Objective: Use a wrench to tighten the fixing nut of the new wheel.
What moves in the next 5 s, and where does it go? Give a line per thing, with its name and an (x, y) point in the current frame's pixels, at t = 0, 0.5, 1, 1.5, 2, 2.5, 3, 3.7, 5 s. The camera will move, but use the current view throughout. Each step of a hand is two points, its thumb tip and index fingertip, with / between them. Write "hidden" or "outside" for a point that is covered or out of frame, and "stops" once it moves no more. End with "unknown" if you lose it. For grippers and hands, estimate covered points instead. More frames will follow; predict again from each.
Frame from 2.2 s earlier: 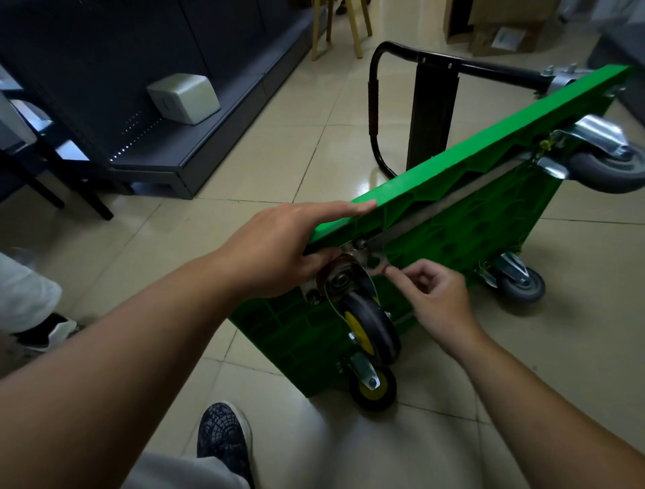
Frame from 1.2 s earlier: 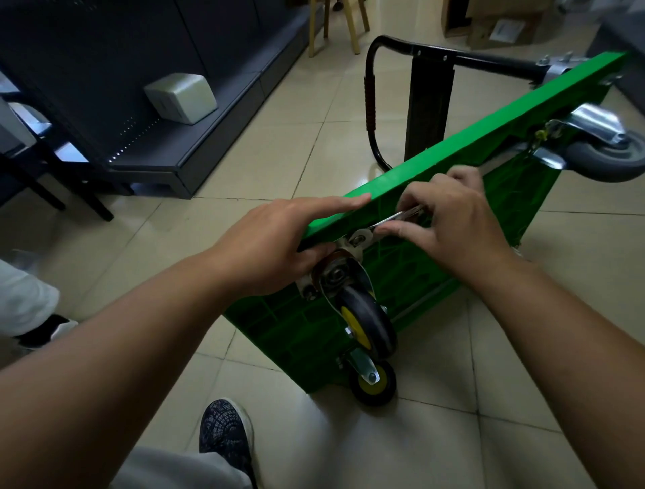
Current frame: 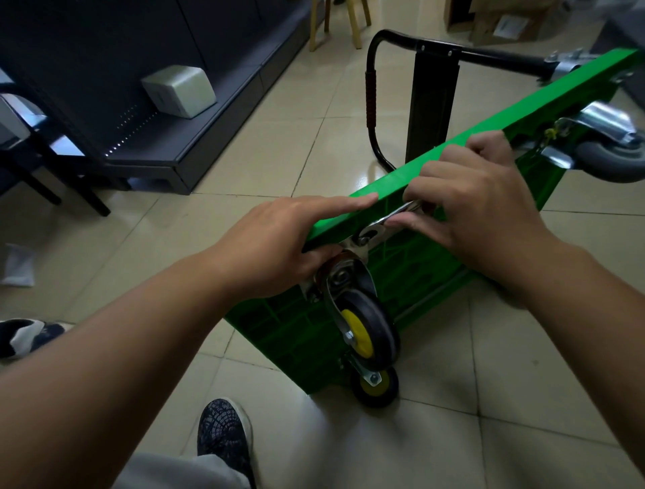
silver open-ended wrench: (415, 205) (409, 252) (431, 216) (420, 206) (412, 236) (438, 257) (426, 206) (417, 215) (431, 205)
green platform trolley: (423, 250) (434, 219) (426, 242) (428, 245) (433, 203) (438, 220) (430, 251) (422, 251) (424, 247)
right hand: (390, 211)/(417, 198) (385, 246)/(388, 264) (424, 221)/(436, 206) (401, 200)/(416, 190) (394, 235)/(416, 234) (416, 259)/(432, 253) (397, 205)/(412, 198) (394, 215)/(415, 206) (409, 213)/(417, 212)

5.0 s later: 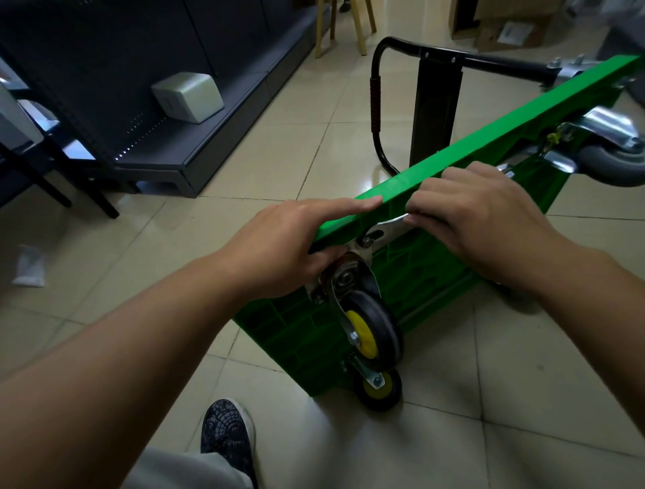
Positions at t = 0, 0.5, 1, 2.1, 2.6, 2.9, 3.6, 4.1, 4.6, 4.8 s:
silver open-ended wrench: (433, 208) (425, 203) (405, 255) (427, 210) (416, 233) (396, 269) (441, 217) (425, 205) (415, 228) (398, 258)
green platform trolley: (426, 248) (430, 247) (439, 221) (425, 253) (446, 194) (440, 222) (427, 250) (429, 252) (432, 233) (438, 219)
right hand: (411, 215)/(420, 214) (405, 208)/(414, 207) (380, 251)/(380, 269) (399, 216)/(413, 212) (393, 231)/(406, 237) (375, 249)/(371, 271) (416, 230)/(428, 218) (393, 206)/(414, 203) (393, 231)/(410, 228) (378, 249)/(391, 265)

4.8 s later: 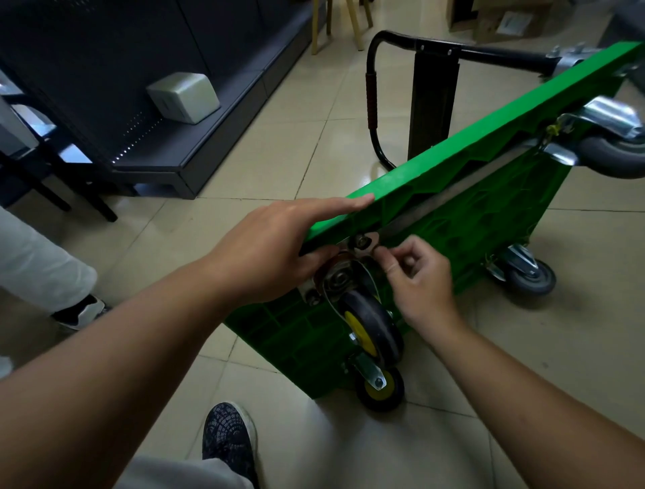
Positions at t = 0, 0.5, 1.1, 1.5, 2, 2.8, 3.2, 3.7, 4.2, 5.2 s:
silver open-ended wrench: (395, 258) (437, 256) (416, 205) (414, 220) (405, 247) (422, 204) (415, 217) (403, 254) (421, 294) (420, 199)
green platform trolley: (434, 219) (437, 218) (424, 249) (422, 253) (436, 216) (427, 251) (422, 256) (438, 221) (437, 226) (426, 243)
right hand: (375, 250)/(388, 265) (418, 261)/(430, 260) (390, 222)/(407, 205) (392, 231)/(405, 220) (378, 247)/(390, 252) (392, 226)/(422, 203) (386, 236)/(415, 219) (377, 250)/(391, 259) (397, 294)/(417, 301) (395, 222)/(416, 200)

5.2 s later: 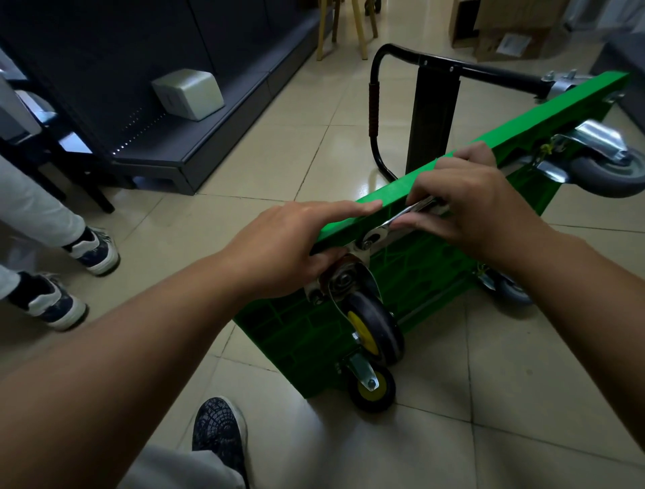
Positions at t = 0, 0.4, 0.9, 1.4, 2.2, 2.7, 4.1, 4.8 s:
silver open-ended wrench: (420, 206) (413, 227) (413, 247) (508, 375) (456, 473) outside stops
small steel hex nut: hidden hidden hidden hidden outside outside (394, 314) (356, 308)
green platform trolley: (425, 246) (417, 259) (439, 214) (445, 241) (442, 256) (441, 257) (475, 276) (443, 257)
left hand: (341, 247)/(376, 194) (343, 248)/(377, 194) (342, 247)/(379, 192) (347, 252)/(383, 196) (348, 256)/(378, 202) (347, 257)/(382, 201) (333, 315)/(380, 243) (324, 300)/(364, 232)
right hand: (397, 226)/(417, 206) (391, 241)/(405, 228) (383, 244)/(403, 248) (488, 357)/(487, 384) (445, 473)/(452, 478) outside (384, 323)/(390, 306) (354, 316)/(359, 316)

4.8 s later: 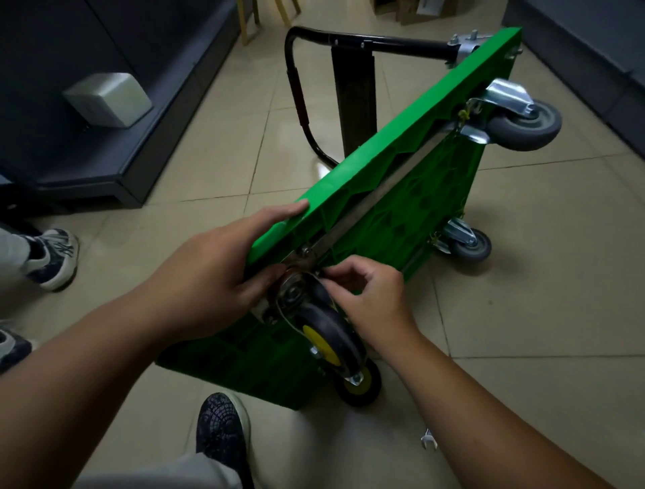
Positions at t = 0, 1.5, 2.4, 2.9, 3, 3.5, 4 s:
small steel hex nut: (319, 273) hidden hidden hidden hidden hidden (306, 261)
green platform trolley: (383, 207) (383, 195) (374, 196) stops
left hand: (284, 270)/(307, 198) (270, 253)/(297, 186) stops
right hand: (320, 284)/(325, 282) (305, 259)/(302, 280) (305, 260)/(306, 276) (307, 260)/(303, 275) (306, 259)/(303, 275) (298, 263)/(308, 275) (307, 272)/(318, 270)

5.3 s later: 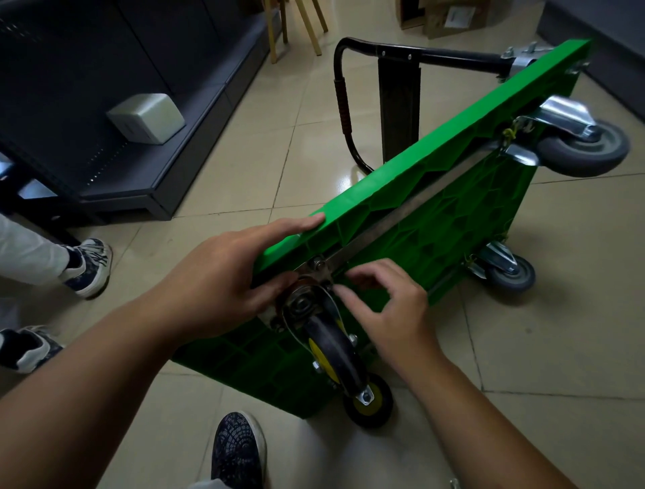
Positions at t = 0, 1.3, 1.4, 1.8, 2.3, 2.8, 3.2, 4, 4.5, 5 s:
silver open-ended wrench: (453, 483) (453, 483) (453, 483) (453, 483) (481, 431) (633, 384) outside (351, 312) (336, 318) (398, 386)
small steel hex nut: (329, 285) (330, 285) (329, 286) (331, 288) (331, 288) (331, 288) (331, 288) (321, 308) (320, 307) (316, 306)
green platform trolley: (405, 222) (408, 221) (408, 221) (409, 227) (410, 232) (425, 232) (451, 262) (410, 250) (410, 256) (413, 263)
left hand: (295, 280)/(323, 214) (296, 282)/(325, 216) (297, 282)/(325, 216) (297, 285)/(323, 216) (293, 284)/(315, 211) (317, 255)/(336, 198) (341, 291)/(370, 227) (302, 264)/(329, 216) (297, 261)/(325, 211) (299, 261)/(326, 211)
right hand: (339, 288)/(347, 282) (338, 296)/(342, 284) (336, 294)/(340, 284) (450, 432)/(481, 445) (468, 460)/(474, 458) (481, 343)/(483, 355) (477, 308)/(485, 315) (367, 294)/(391, 296) (360, 302)/(384, 313) (408, 340)/(415, 353)

